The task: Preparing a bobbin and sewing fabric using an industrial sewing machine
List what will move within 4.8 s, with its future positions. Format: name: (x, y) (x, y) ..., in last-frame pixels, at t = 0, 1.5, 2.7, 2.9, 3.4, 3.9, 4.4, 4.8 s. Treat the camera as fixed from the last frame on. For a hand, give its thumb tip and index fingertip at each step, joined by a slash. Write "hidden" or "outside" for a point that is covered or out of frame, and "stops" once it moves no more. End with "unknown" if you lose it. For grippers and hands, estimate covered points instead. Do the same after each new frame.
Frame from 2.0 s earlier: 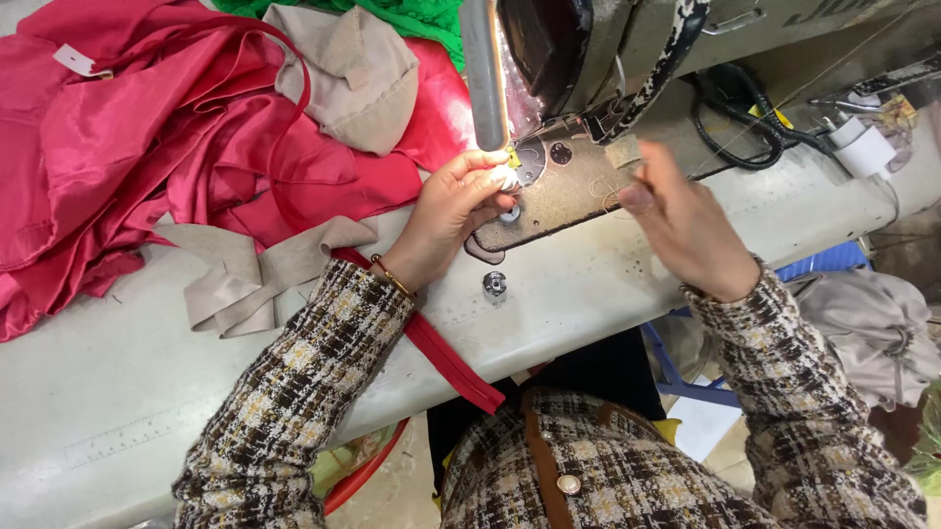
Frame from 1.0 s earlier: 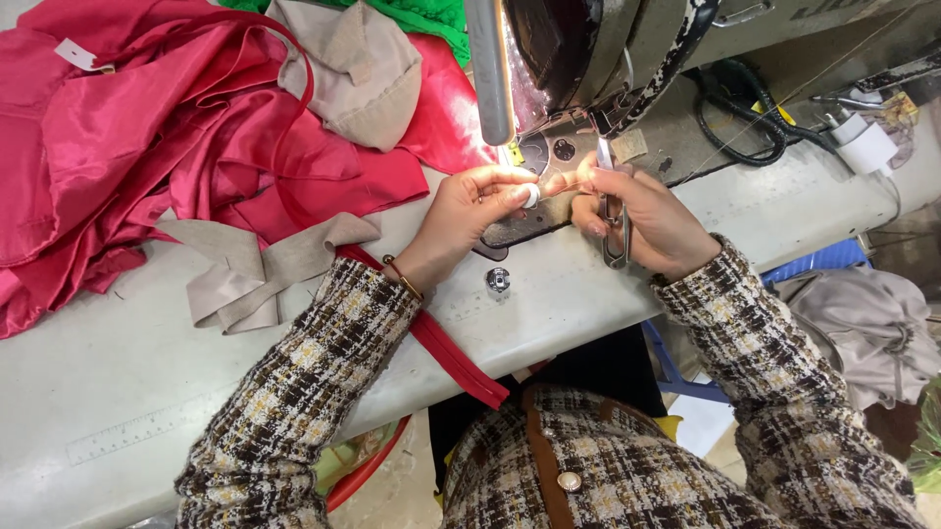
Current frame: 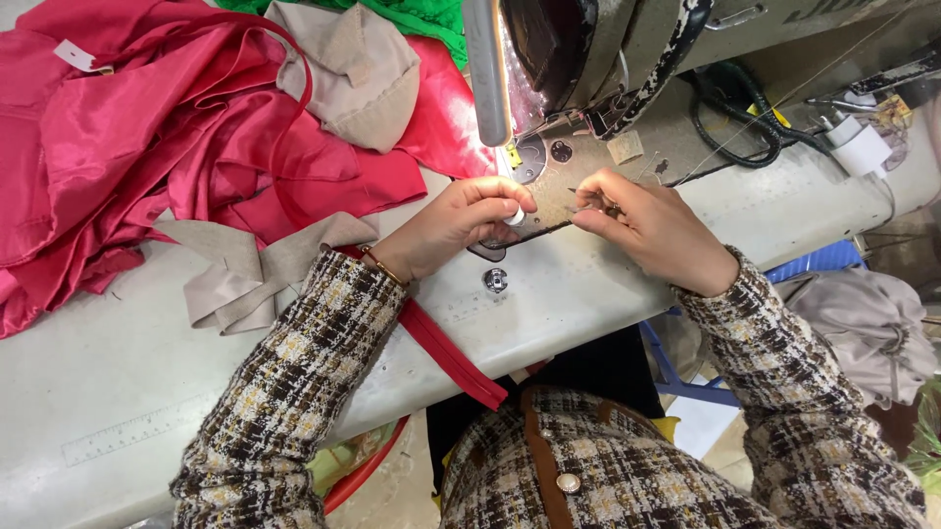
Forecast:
metal bobbin with beige thread: (515, 216) (550, 252) (566, 227) (567, 225) (557, 226) (547, 220) (554, 236) (557, 251)
steel bobbin case: (496, 281) hidden (552, 212) (556, 216) (555, 223) (552, 223) (559, 237) (562, 252)
silver thread snips: (595, 204) (677, 172) stops
left hand: (518, 205)/(533, 207) (541, 235)/(537, 241) (546, 220)/(552, 189) (549, 225)/(554, 191) (552, 230)/(557, 197) (546, 225)/(548, 195) (546, 229)/(567, 217) (552, 241)/(576, 233)
right hand: (573, 218)/(580, 203) (535, 274)/(539, 235) (567, 242)/(562, 214) (562, 239)/(571, 212) (565, 226)/(573, 210) (579, 220)/(578, 213) (602, 197)/(602, 198) (609, 193)/(608, 196)

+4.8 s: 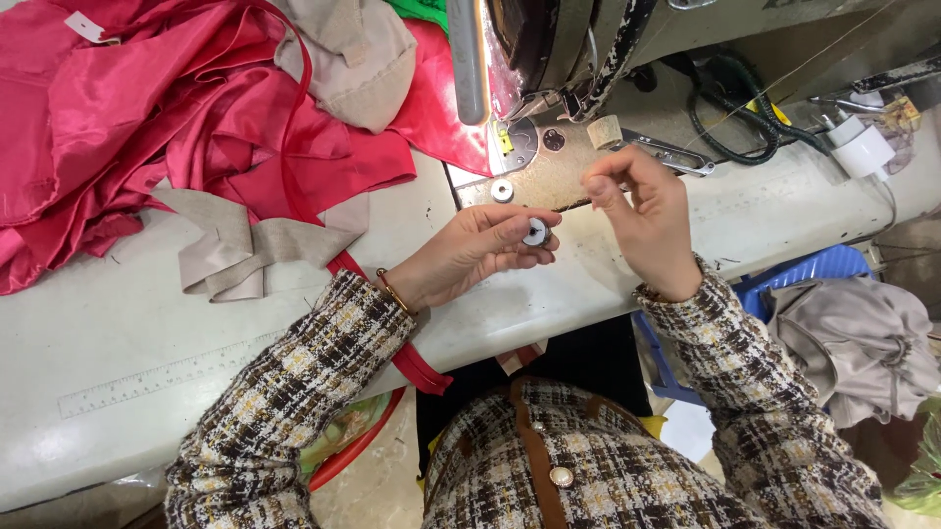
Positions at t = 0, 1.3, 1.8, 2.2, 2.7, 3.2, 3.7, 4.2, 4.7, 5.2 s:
metal bobbin with beige thread: (535, 232) (516, 210) (518, 214) (521, 218) (499, 208) (518, 221) (508, 213) (501, 202) stops
steel bobbin case: (540, 234) (516, 208) (485, 203) hidden hidden hidden hidden hidden hidden hidden
silver thread snips: (666, 154) (666, 154) (666, 154) (666, 154) (666, 154) (666, 154) (666, 154) (630, 149) (632, 142) (575, 200)
left hand: (529, 222)/(557, 216) (526, 230)/(517, 197) (504, 219)/(496, 179) (525, 231)/(531, 201) (520, 221)/(508, 193) (527, 235)/(523, 211) (518, 223)/(501, 207) (517, 216)/(497, 195) stops
right hand: (588, 177)/(589, 180) (652, 147)/(637, 153) (606, 158)/(596, 168) (572, 159)/(565, 162) (607, 164)/(601, 172) (600, 162)/(585, 164) (531, 207)/(531, 190) (607, 159)/(640, 137) (614, 160)/(639, 129) (559, 210)/(557, 189)

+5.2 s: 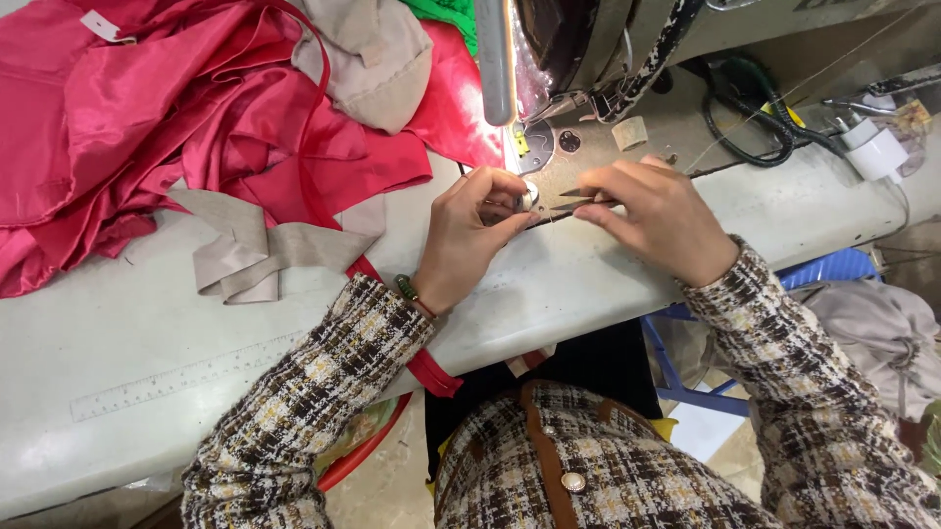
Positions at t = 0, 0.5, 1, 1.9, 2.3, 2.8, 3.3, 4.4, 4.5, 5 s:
metal bobbin with beige thread: (523, 203) (524, 205) (521, 208) (522, 206) (530, 203) (538, 205) (535, 206) (547, 200) (548, 201) (553, 191)
silver thread snips: (595, 200) (558, 211) (662, 168) (672, 157) stops
left hand: (533, 215)/(520, 191) (533, 220)/(525, 194) (534, 217)/(520, 198) (535, 216)/(513, 199) (539, 216)/(524, 192) (540, 213)/(544, 193) (535, 215)/(533, 194) (532, 208)/(534, 191) (528, 202)/(532, 196) (574, 280)/(575, 277)
right hand: (577, 209)/(575, 189) (549, 220)/(547, 206) (595, 164)/(601, 149) (558, 187)/(561, 198) (536, 207)/(538, 195) (551, 197)/(548, 194) (542, 199)/(547, 199) (552, 205)/(558, 196) (552, 206)/(559, 194) (553, 195)/(553, 179)

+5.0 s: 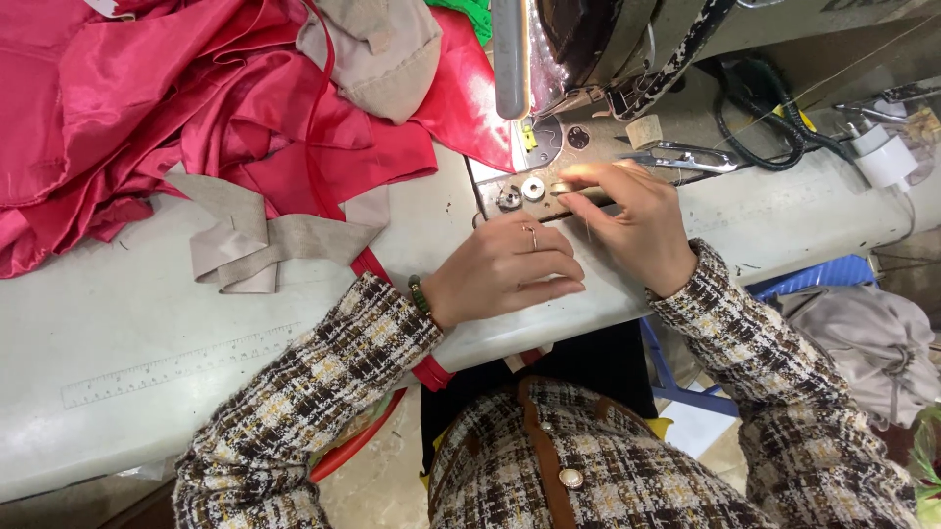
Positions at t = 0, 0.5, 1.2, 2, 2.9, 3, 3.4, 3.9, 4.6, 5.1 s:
metal bobbin with beige thread: (562, 188) (592, 187) (555, 202) (542, 201) (553, 222) (556, 230) (562, 269) (559, 229) (567, 240) (550, 217)
steel bobbin case: (507, 198) (508, 196) (546, 192) (547, 200) (559, 222) (560, 228) (566, 267) (560, 227) (568, 238) (551, 216)
left hand: (581, 280)/(583, 277) (516, 213)/(515, 182) (544, 211)/(546, 178) (538, 195)/(552, 180) (545, 203)/(564, 206) (548, 213)/(563, 211) (557, 263)/(570, 251) (556, 230)/(560, 209) (568, 251)/(573, 227) (564, 238)/(551, 202)
right hand: (562, 192)/(562, 176) (589, 194)/(599, 178) (552, 208)/(566, 187) (571, 193)/(589, 197) (569, 210)/(587, 216) (576, 209)/(591, 216) (571, 225)/(585, 227) (600, 187)/(607, 200) (614, 184)/(613, 188) (563, 217)/(552, 202)

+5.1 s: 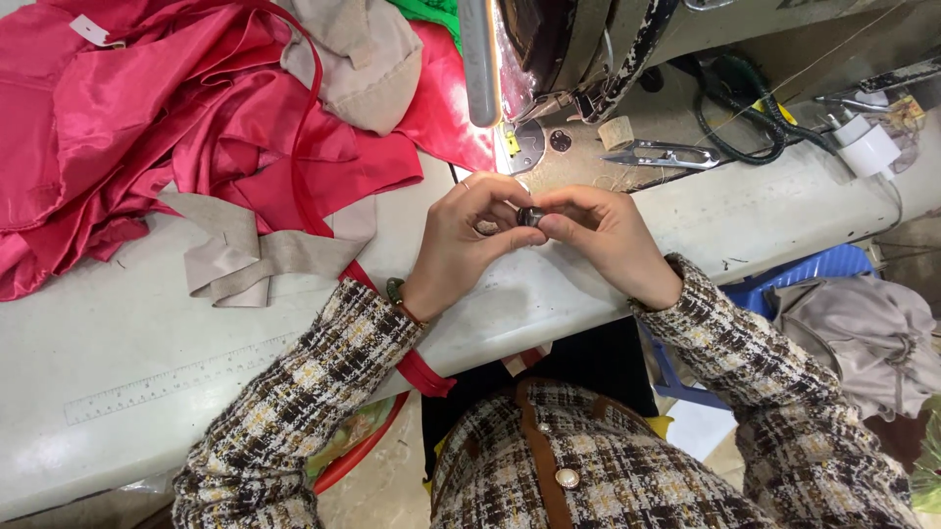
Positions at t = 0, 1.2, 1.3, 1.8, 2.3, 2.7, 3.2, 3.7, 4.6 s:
metal bobbin with beige thread: (529, 217) hidden hidden (531, 211) (534, 214) (557, 196) (574, 172) (575, 174) (518, 211)
steel bobbin case: (529, 216) (541, 227) (541, 228) (531, 209) (532, 213) (535, 215) (562, 281) (542, 261) (513, 231)
left hand: (542, 237)/(528, 203) (541, 229)/(538, 221) (540, 228)/(539, 221) (536, 223)/(521, 197) (541, 229)/(529, 200) (540, 230)/(535, 199) (569, 302)/(579, 277) (498, 212)/(492, 192) (523, 217)/(525, 201)
right hand: (542, 217)/(532, 203) (539, 231)/(539, 229) (542, 230)/(543, 229) (555, 203)/(551, 179) (541, 222)/(537, 198) (555, 206)/(559, 181) (567, 185)/(575, 158) (575, 190)/(584, 155) (532, 210)/(529, 194)

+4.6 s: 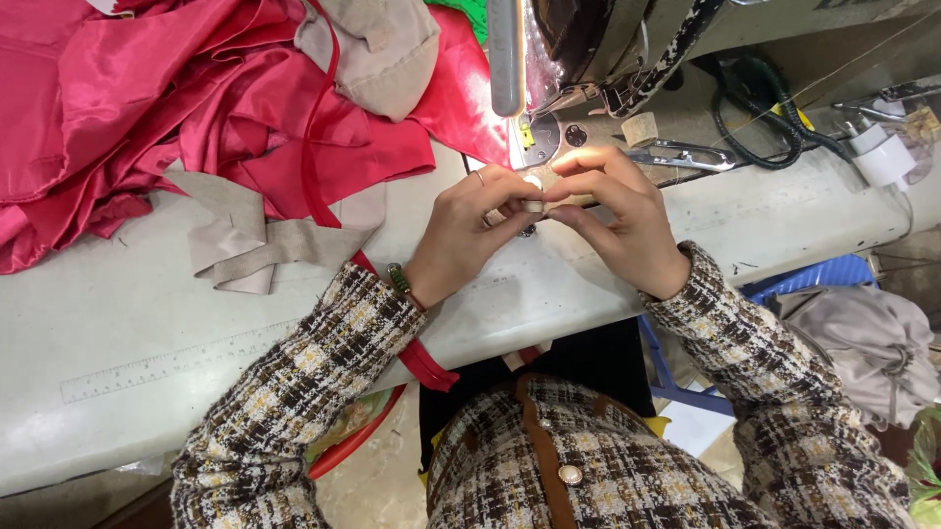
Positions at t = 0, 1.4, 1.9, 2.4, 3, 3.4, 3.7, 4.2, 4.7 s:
metal bobbin with beige thread: (534, 207) (531, 201) (530, 188) (531, 186) (536, 194) (538, 198) (540, 198) (551, 219) (545, 207)
silver thread snips: (684, 154) (684, 154) (684, 154) (651, 150) (625, 197) (596, 202) (652, 184) (729, 159) (729, 159)
left hand: (538, 214)/(542, 198) (536, 210)/(528, 197) (533, 200)/(527, 181) (532, 195)/(527, 175) (535, 201)/(533, 179) (540, 208)/(539, 187) (544, 208)/(541, 188) (550, 232)/(556, 210) (544, 220)/(545, 199)
right hand: (548, 207)/(546, 190) (598, 189)/(595, 201) (641, 148)/(645, 139) (630, 160)/(652, 131) (584, 205)/(590, 204) (563, 197)/(591, 222) (632, 148)/(654, 173) (546, 204)/(553, 201) (556, 227)/(556, 202)

